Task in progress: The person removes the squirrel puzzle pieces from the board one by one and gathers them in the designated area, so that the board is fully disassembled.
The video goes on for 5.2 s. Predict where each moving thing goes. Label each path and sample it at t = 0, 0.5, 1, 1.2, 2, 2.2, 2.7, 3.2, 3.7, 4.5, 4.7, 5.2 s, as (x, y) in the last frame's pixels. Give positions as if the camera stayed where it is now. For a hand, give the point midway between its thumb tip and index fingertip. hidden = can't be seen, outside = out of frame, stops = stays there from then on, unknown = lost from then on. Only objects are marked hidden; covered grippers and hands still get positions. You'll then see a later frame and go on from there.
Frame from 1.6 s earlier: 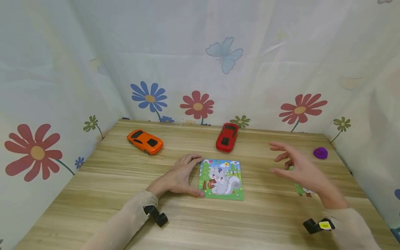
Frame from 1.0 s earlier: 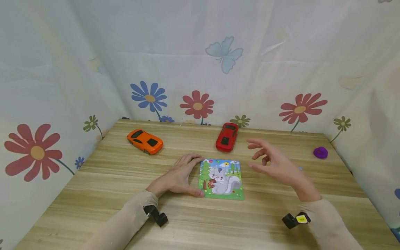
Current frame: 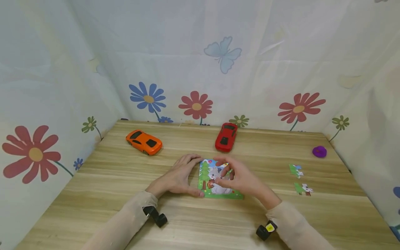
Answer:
green puzzle piece with tree stump: (208, 185) (208, 185) (208, 185) (208, 185) (208, 184) (208, 184) (208, 186) (209, 185) (215, 174) (254, 157) (263, 156) (284, 158)
right hand: (210, 169) (206, 178) (205, 183) (204, 184) (204, 184) (204, 184) (204, 184) (205, 183) (211, 174) (248, 155) (257, 154) (278, 156)

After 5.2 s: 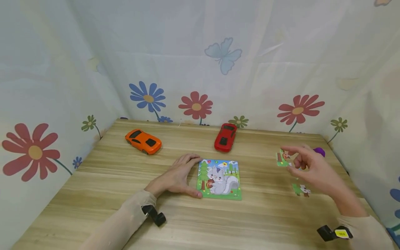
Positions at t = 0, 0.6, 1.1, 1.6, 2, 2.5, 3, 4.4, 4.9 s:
green puzzle piece with tree stump: (283, 159) (306, 175) (307, 191) (307, 204) (307, 207) stops
right hand: (277, 157) (299, 172) (300, 188) (298, 201) (299, 204) (299, 204) (299, 204) (296, 165) (269, 152)

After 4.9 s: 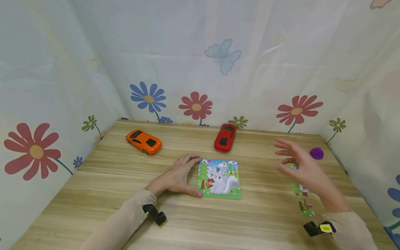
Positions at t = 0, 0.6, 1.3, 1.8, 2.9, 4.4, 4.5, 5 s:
right hand: (268, 152) (241, 142) (221, 144) (214, 150) (211, 163) (208, 168) stops

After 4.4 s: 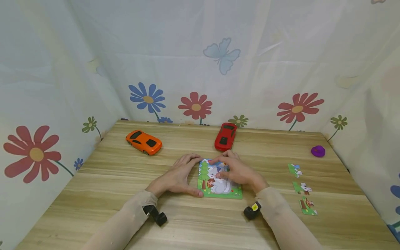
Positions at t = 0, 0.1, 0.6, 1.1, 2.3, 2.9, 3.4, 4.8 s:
blue sky puzzle piece: (219, 166) (219, 166) (219, 165) (219, 165) (219, 165) (222, 154) (246, 148) (274, 162)
right hand: (209, 168) (209, 168) (210, 168) (212, 167) (213, 163) (217, 155) (239, 149) (266, 161)

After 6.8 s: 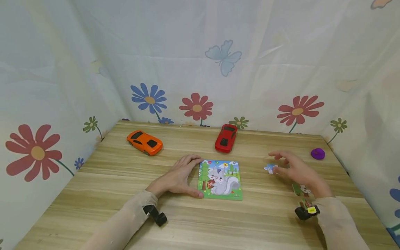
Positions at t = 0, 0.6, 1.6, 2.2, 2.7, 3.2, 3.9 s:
right hand: (264, 161) (256, 147) (224, 155) (216, 168) (216, 173) (215, 177) (215, 177)

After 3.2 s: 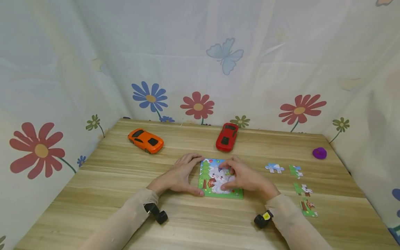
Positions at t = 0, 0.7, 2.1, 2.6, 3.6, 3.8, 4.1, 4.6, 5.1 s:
white squirrel face puzzle piece: (221, 178) (221, 178) (220, 176) (220, 176) (245, 161) (256, 157) (271, 157) (283, 171) (281, 183)
right hand: (215, 176) (215, 176) (216, 173) (217, 173) (240, 158) (251, 155) (266, 155) (276, 167) (275, 179)

